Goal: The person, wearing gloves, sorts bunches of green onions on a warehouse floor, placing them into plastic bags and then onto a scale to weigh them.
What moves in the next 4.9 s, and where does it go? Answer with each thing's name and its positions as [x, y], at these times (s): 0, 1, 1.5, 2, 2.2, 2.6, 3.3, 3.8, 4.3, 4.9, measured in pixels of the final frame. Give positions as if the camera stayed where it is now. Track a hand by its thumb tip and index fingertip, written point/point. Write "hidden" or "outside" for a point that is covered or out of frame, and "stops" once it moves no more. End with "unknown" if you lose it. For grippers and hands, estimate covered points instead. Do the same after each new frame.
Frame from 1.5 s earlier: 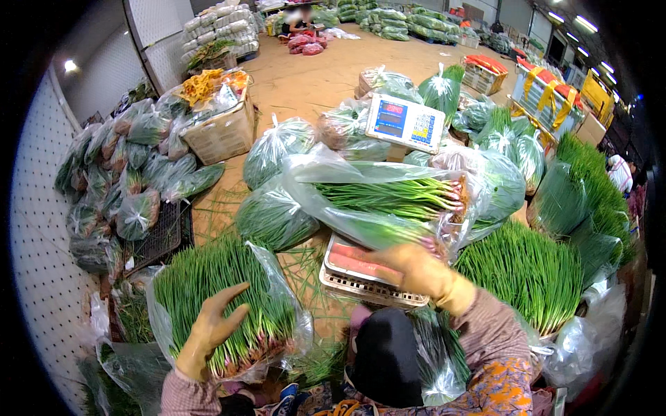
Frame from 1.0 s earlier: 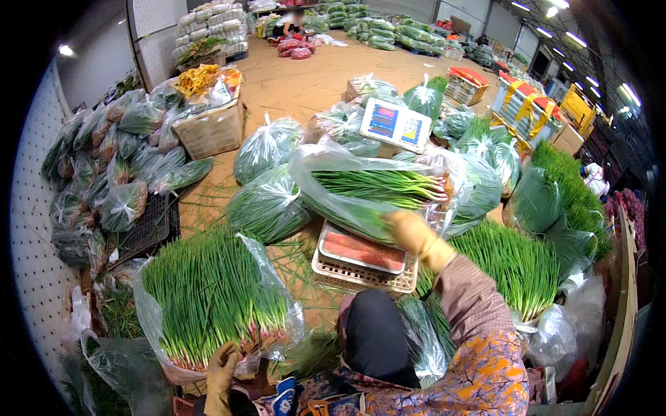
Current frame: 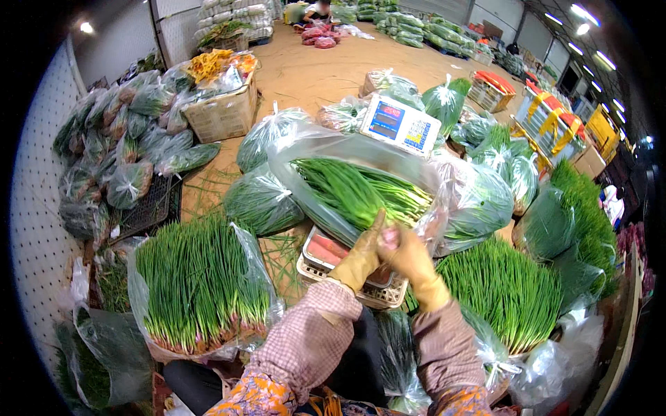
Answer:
clear plastic bag of green onions: [359, 189] [343, 210] [339, 200] [339, 200] [339, 200] [339, 200] [368, 210] [354, 219] stops
bunch of green onions: [352, 196] [211, 235] [250, 290] [222, 285] hidden hidden hidden hidden hidden hidden
bunch of green onions: hidden hidden hidden hidden [388, 202] [395, 207] [328, 219] [237, 293] [204, 280] [212, 293]
left hand: [380, 213]/[394, 226] [226, 290]/[226, 282] [251, 335]/[240, 330] [237, 322]/[229, 318] [267, 291]/[261, 279] [340, 294]/[337, 276] [314, 275]/[328, 261] [226, 367]/[234, 340] [210, 355]/[219, 333] [224, 334]/[221, 329]
right hand: [385, 240]/[399, 222] [420, 257]/[420, 243] [443, 263]/[447, 251] [414, 228]/[410, 216] [420, 219]/[422, 217] [423, 229]/[424, 228] [432, 255]/[431, 242] [256, 333]/[250, 322] [240, 353]/[224, 342] [287, 348]/[277, 329]

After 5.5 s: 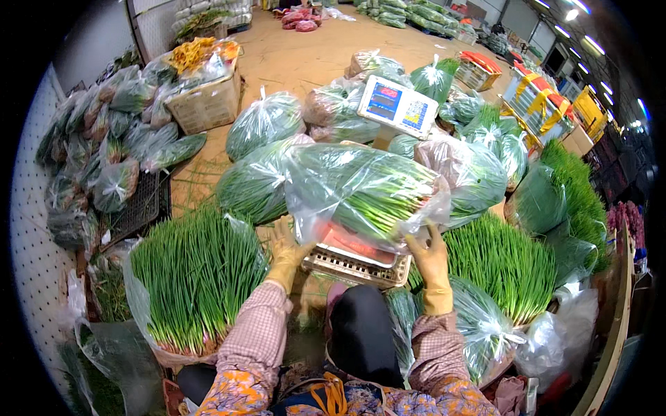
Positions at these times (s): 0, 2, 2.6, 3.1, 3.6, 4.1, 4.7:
clear plastic bag of green onions: [366, 196] [361, 241] [354, 245] [353, 247] [343, 249] [349, 257] [339, 269]
left hand: [312, 244]/[287, 220] [375, 222]/[373, 225] [390, 235]/[396, 242] [396, 258]/[398, 247] [392, 261]/[383, 258] [286, 251]/[270, 243] [255, 234]/[265, 234]
right hand: [410, 236]/[428, 222] [423, 245]/[419, 246] [400, 240]/[400, 233] [400, 250]/[396, 238] [413, 246]/[414, 242] [432, 245]/[438, 232] [413, 267]/[405, 264]

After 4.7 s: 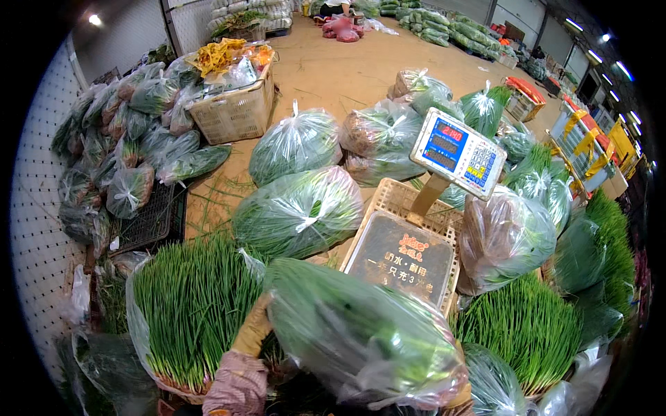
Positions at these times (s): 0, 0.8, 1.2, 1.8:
clear plastic bag of green onions: [362, 335] [317, 133] stops
left hand: [269, 294]/[282, 290] [226, 278]/[226, 277] [262, 405]/[263, 403] [260, 409]/[261, 405]
right hand: [445, 345]/[436, 338] [396, 265]/[386, 272] [393, 410]/[396, 405] outside

